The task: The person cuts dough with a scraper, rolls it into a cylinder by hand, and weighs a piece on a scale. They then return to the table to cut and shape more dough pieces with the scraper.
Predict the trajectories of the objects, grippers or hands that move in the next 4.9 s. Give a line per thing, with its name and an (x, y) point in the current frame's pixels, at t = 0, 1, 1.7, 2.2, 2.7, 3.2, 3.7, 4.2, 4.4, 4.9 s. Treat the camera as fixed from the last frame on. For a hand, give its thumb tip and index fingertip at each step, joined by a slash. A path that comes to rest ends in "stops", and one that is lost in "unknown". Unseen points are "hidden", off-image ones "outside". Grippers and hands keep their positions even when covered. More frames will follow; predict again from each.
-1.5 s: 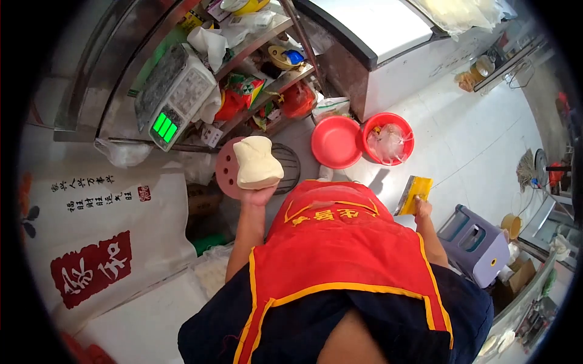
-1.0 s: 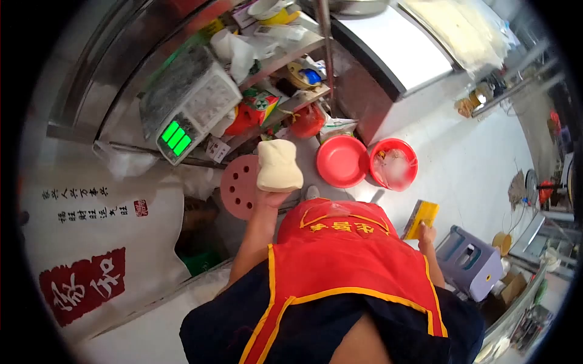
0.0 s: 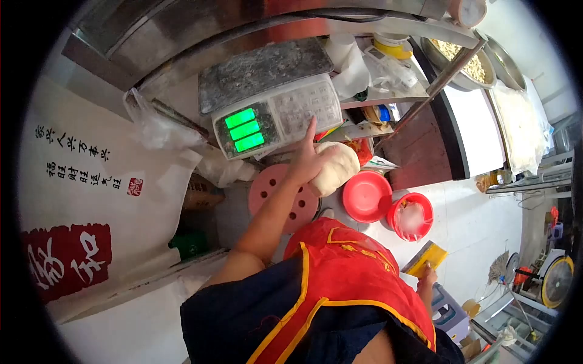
yellow dough scraper: (426, 259) (431, 256) (432, 254) (431, 255) (437, 241) (443, 235) (398, 325) (384, 359) outside outside
rounded dough lump: (334, 167) (335, 170) (288, 82) (274, 55) stops
left hand: (336, 148)/(314, 120) (341, 154)/(307, 122) (259, 74)/(276, 67) (291, 75)/(288, 68) (333, 159)/(334, 162) (339, 154)/(341, 160) (434, 234)/(430, 233) (448, 329)/(445, 324) (446, 340)/(443, 336) (455, 362)/(454, 359)
right hand: (428, 262)/(427, 263) (432, 257)/(431, 259) (430, 256)/(430, 257) (429, 257)/(428, 259) (444, 243)/(438, 240) (444, 241)/(442, 239) (395, 326)/(392, 328) (383, 360)/(377, 360) outside outside

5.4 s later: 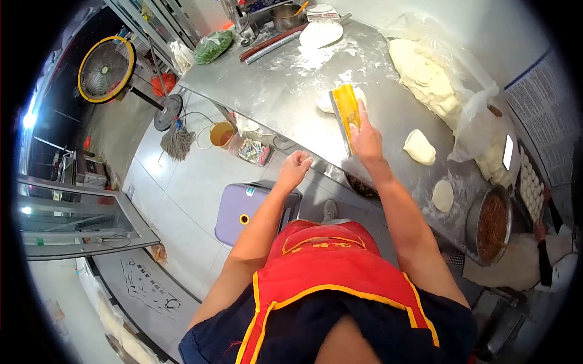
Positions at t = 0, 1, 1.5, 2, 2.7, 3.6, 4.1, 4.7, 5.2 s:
yellow dough scraper: (345, 115) (321, 89) (335, 96) (258, 174) (224, 305) (220, 348) (220, 362) outside outside
small dough scrap: hidden (293, 102) (249, 239) (274, 333) outside outside hidden hidden hidden
left hand: (310, 159)/(306, 160) (290, 104)/(290, 100) (236, 237)/(243, 233) (266, 334)/(270, 330) outside outside outside outside outside
right hand: (354, 129)/(362, 101) (331, 107)/(331, 83) (338, 101)/(342, 88) (256, 193)/(251, 177) (230, 306)/(222, 301) (227, 351)/(222, 345) (224, 363)/(218, 359) outside/(219, 361) outside

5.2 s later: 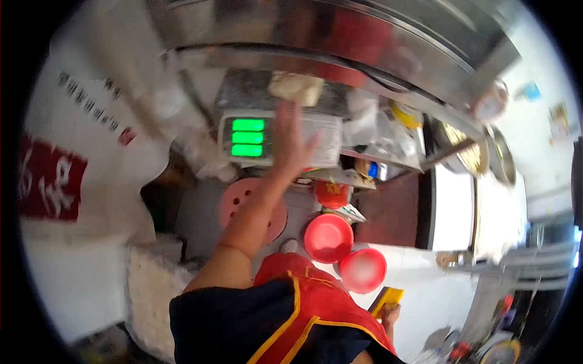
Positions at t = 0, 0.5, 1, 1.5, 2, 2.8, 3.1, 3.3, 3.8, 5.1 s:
yellow dough scraper: (386, 301) (359, 342) outside outside outside outside outside outside outside outside
rounded dough lump: (296, 87) (297, 81) (377, 276) outside outside outside outside outside stops
left hand: (318, 133)/(300, 105) (325, 89)/(319, 71) (373, 292)/(380, 277) outside outside outside unknown
right hand: (387, 303)/(393, 302) (358, 346)/(363, 348) outside outside outside outside outside outside outside outside

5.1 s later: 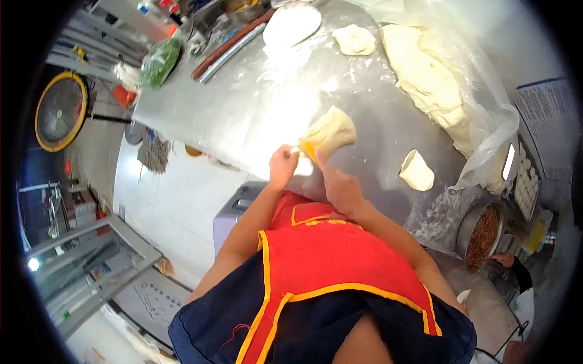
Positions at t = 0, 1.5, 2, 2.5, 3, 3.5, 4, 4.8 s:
yellow dough scraper: (310, 151) (403, 218) (370, 334) (290, 348) (262, 348) (253, 358) (258, 363) outside
oblong dough lump: (332, 131) (338, 130) (378, 174) (366, 340) outside outside outside outside
left hand: (295, 152)/(294, 155) (344, 152)/(343, 118) (387, 192)/(390, 193) (374, 348)/(366, 350) outside outside outside outside
right hand: (330, 179)/(321, 155) (395, 240)/(418, 223) (356, 337)/(373, 341) (285, 347)/(290, 354) (260, 350)/(253, 351) (253, 360)/(246, 358) outside/(252, 362) outside

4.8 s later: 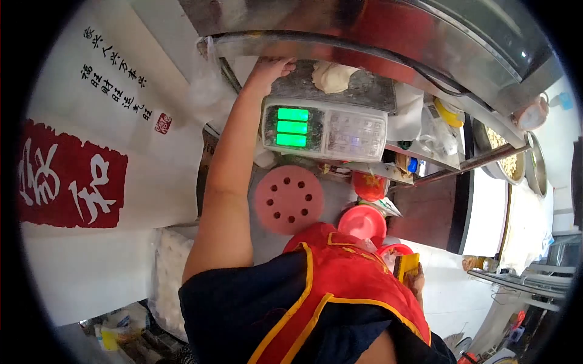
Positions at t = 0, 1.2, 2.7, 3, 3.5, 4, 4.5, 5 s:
yellow dough scraper: (407, 268) (375, 339) outside outside outside stops
oblong dough lump: (333, 76) (378, 97) outside outside stops
left hand: (291, 54)/(292, 54) (413, 139)/(410, 107) outside outside outside outside outside outside
right hand: (408, 271)/(418, 262) (374, 341)/(384, 337) outside outside outside stops

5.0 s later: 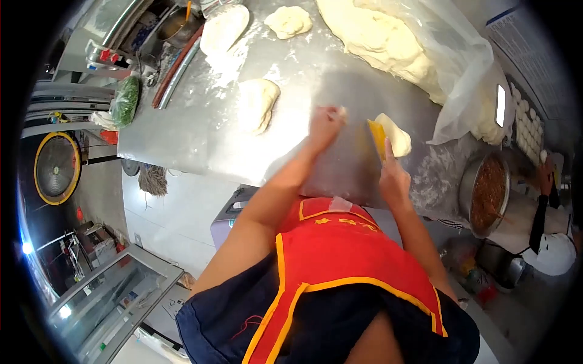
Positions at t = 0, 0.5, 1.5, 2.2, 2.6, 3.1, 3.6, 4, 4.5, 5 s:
yellow dough scraper: (377, 139) (376, 140) (437, 146) (401, 40) (369, 15) (349, 27) (355, 20) (330, 19) (391, 44) (383, 54)
oblong dough lump: (257, 106) (262, 106) (255, 78) stops
short dough chunk: (394, 136) (394, 136) (394, 136) (335, 131) stops
stretched strip of dough: hidden hidden hidden hidden hidden (349, 41) (350, 60) (347, 60) (348, 67) (360, 71)
left hand: (344, 114)/(337, 114) (263, 87)/(255, 78) (368, 126)/(372, 97) (328, 123)/(331, 110) (376, 41)/(340, 24) (357, 45)/(340, 34) (347, 67)/(334, 58) (349, 70)/(336, 61) (342, 77)/(322, 64) (360, 59)/(348, 56)
right hand: (387, 167)/(390, 141) (386, 167)/(388, 141) (437, 167)/(450, 154) (415, 62)/(421, 50) (390, 29)/(390, 25) (365, 37)/(368, 35) (369, 33)/(371, 26) (345, 29)/(345, 26) (408, 56)/(408, 50) (400, 66)/(399, 61)

